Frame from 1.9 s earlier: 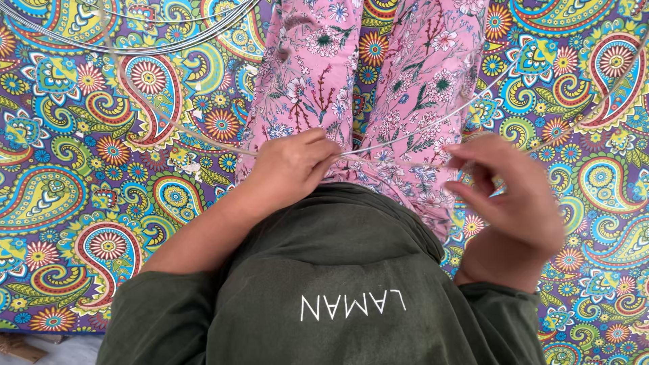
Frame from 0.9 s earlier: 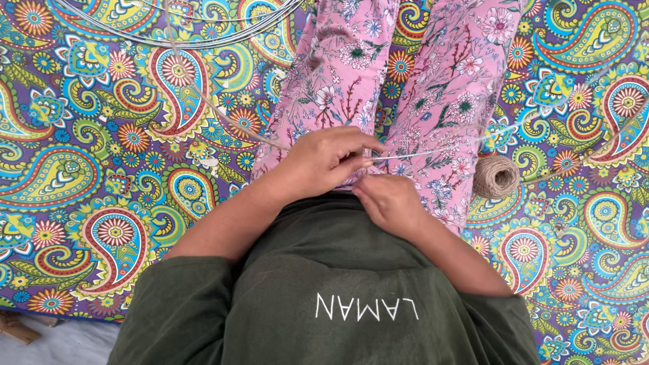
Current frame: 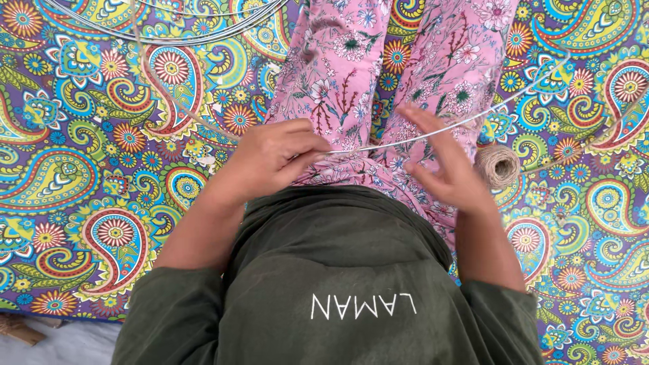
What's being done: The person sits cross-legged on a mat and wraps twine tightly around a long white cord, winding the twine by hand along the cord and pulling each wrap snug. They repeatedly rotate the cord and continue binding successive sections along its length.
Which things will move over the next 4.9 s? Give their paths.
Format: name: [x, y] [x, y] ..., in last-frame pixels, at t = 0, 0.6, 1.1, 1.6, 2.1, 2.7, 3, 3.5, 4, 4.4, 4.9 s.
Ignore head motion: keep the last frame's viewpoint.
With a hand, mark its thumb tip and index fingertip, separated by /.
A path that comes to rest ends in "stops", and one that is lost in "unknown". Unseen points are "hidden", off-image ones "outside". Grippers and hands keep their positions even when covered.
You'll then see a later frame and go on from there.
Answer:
long white cord, partly twine-wrapped: [337, 152] [380, 156] [331, 169] [376, 139] [344, 176] [385, 151] [397, 159] [321, 158] [314, 161] [320, 150] [312, 137]
strand of jute twine: [390, 145] [364, 185] [407, 135] [362, 162] [440, 153] [384, 167] [373, 186] [414, 136] [425, 130] [420, 148] [475, 160]
left hand: [318, 157]/[326, 149] [354, 161]/[370, 151] [311, 173]/[321, 167] [356, 143]/[366, 133] [323, 178]/[332, 174] [365, 157]/[375, 148] [372, 165]/[387, 156] [294, 159]/[306, 152] [294, 158]/[305, 153] [297, 150]/[308, 145] [283, 142]/[296, 138]
right hand: [412, 164]/[411, 124] [370, 210]/[382, 208] [484, 107]/[482, 101] [359, 180]/[365, 180] [511, 122]/[514, 122] [376, 180]/[374, 178] [368, 213]/[381, 211] [470, 131]/[468, 126] [472, 122]/[473, 118] [506, 177]/[506, 171] [456, 202]/[452, 189]

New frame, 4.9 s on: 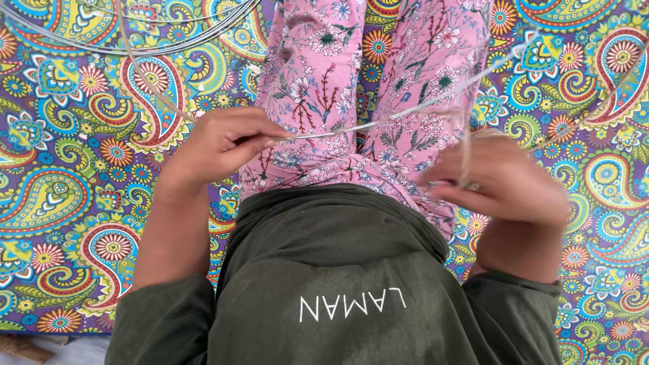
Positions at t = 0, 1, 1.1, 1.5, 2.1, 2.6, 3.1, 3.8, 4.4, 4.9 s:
long white cord, partly twine-wrapped: [298, 137] [326, 150] [327, 150] [331, 147] [361, 137] [374, 136] [371, 147] [386, 142] [369, 145] [337, 132]
strand of jute twine: [464, 147] [417, 138] [418, 140] [432, 136] [398, 137] [363, 143] [352, 157] [411, 83] [392, 90] [360, 90]
left hand: [269, 145]/[281, 139] [298, 154]/[311, 146] [299, 154]/[312, 146] [304, 150]/[317, 143] [335, 143]/[348, 135] [343, 143]/[362, 132] [345, 155]/[381, 136] [353, 152]/[383, 136] [356, 152]/[354, 136] [331, 139]/[332, 125]
right hand: [449, 191]/[444, 178] [431, 154]/[417, 107] [437, 153]/[434, 107] [450, 157]/[450, 159] [433, 133]/[425, 130] [356, 153]/[363, 155] [349, 165]/[350, 161] [383, 147]/[382, 132] [378, 149]/[377, 143] [340, 134]/[333, 133]

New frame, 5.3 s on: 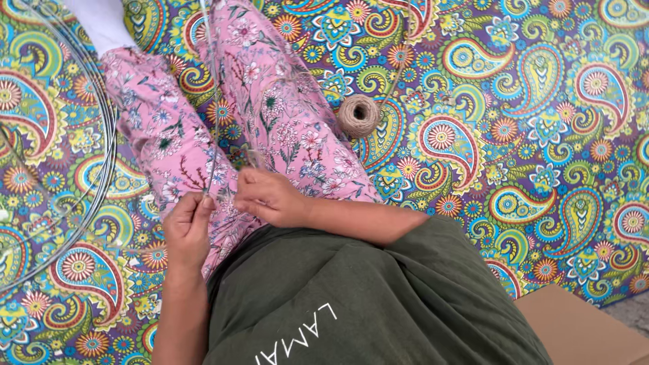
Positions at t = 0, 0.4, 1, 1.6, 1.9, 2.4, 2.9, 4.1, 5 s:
long white cord, partly twine-wrapped: [207, 189] [198, 176] [186, 161] [158, 153] [223, 149] [264, 152] [285, 182] [288, 182] [242, 237]
strand of jute twine: [251, 158] [217, 148] [300, 74] [289, 86] [287, 115] [283, 163] [301, 157] [312, 178] [306, 136]
left hand: [211, 200]/[215, 204] [196, 186]/[201, 189] [176, 163]/[176, 172] [144, 150]/[163, 153] [228, 165]/[218, 154] [259, 165]/[255, 158] [273, 199]/[271, 182] [288, 195]/[285, 182] [233, 244]/[229, 245]
right hand: [235, 207]/[242, 206] [222, 157]/[218, 162] [193, 182]/[204, 175] [168, 170]/[168, 162] [225, 144]/[219, 155] [283, 136]/[287, 143] [318, 127]/[324, 143] [317, 185]/[313, 181] [339, 78]/[335, 75]

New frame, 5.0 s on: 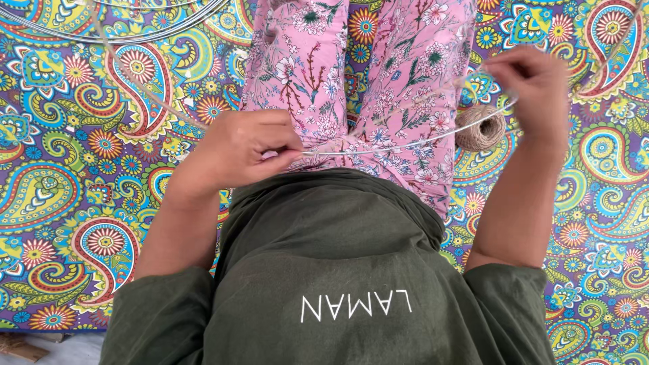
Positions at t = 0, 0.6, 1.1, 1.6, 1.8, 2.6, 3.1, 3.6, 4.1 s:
long white cord, partly twine-wrapped: [310, 153] [307, 136] [310, 151] [316, 151] [311, 148] [325, 141] [366, 142] [360, 145] [362, 145]
strand of jute twine: [411, 105] [402, 112] [427, 107] [461, 126] [425, 122] [372, 139] [394, 123] [434, 134] [431, 159]
left hand: [298, 152]/[295, 151] [295, 141]/[293, 137] [297, 152]/[293, 150] [301, 151]/[298, 147] [296, 149]/[295, 145] [313, 145]/[309, 140] [353, 146]/[352, 140] [347, 150]/[345, 143] [348, 150]/[345, 145]
right hand: [489, 77]/[488, 71] [446, 89]/[445, 87] [491, 70]/[496, 69] [543, 101]/[545, 100] [442, 91]/[444, 90] [371, 143]/[375, 138] [362, 113]/[370, 109] [451, 129]/[442, 95] [486, 124]/[495, 116]

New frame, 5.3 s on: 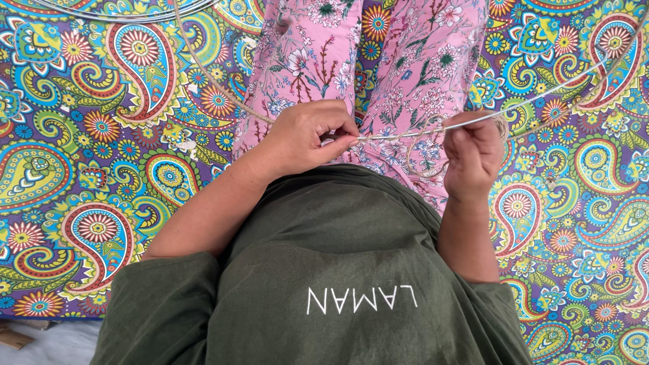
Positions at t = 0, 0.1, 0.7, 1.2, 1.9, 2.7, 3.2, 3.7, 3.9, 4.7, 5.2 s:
long white cord, partly twine-wrapped: [367, 138] [367, 140] [368, 142] [381, 147] [378, 133] [379, 150] [389, 143] [395, 150] [398, 139] [409, 135] [421, 135]
strand of jute twine: [418, 152] [416, 150] [407, 158] [380, 147] [391, 145] [392, 117] [392, 118] [395, 116] [394, 114] [394, 109] [404, 116]
left hand: [353, 141]/[349, 137] [354, 142]/[351, 137] [356, 144]/[352, 140] [365, 151]/[363, 146] [367, 139]/[361, 135] [365, 135]/[375, 120] [366, 152]/[363, 143] [382, 154]/[357, 153] [384, 148]/[363, 145] [381, 154]/[376, 125] [412, 144]/[421, 129]
right hand: [459, 132]/[454, 127] [465, 134]/[461, 129] [431, 142]/[434, 134] [401, 146]/[397, 144] [444, 173]/[437, 174] [371, 150]/[374, 151] [421, 136]/[416, 162] [419, 145]/[402, 165] [426, 133]/[408, 154] [444, 125]/[425, 148] [443, 134]/[400, 133]

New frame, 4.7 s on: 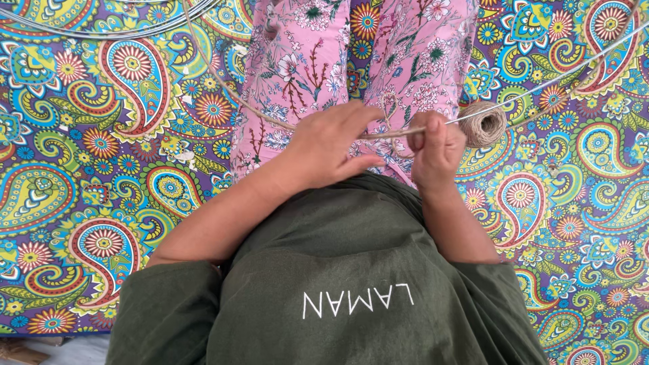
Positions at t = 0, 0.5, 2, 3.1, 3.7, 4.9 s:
long white cord, partly twine-wrapped: [406, 132] [418, 131] [367, 107] [369, 101] [366, 96] [311, 137]
strand of jute twine: [389, 106] [400, 114] [385, 142] [382, 125] [379, 123] [411, 79]
left hand: [379, 153]/[371, 124] [409, 142]/[417, 126] [362, 114]/[357, 113] [362, 106]/[358, 105] [358, 102]/[354, 102] [301, 138]/[294, 139]
right hand: [441, 120]/[423, 144] [440, 128]/[398, 129] [466, 42]/[440, 27] [411, 83]/[432, 56] [406, 95]/[430, 62] [490, 14]/[500, 15]

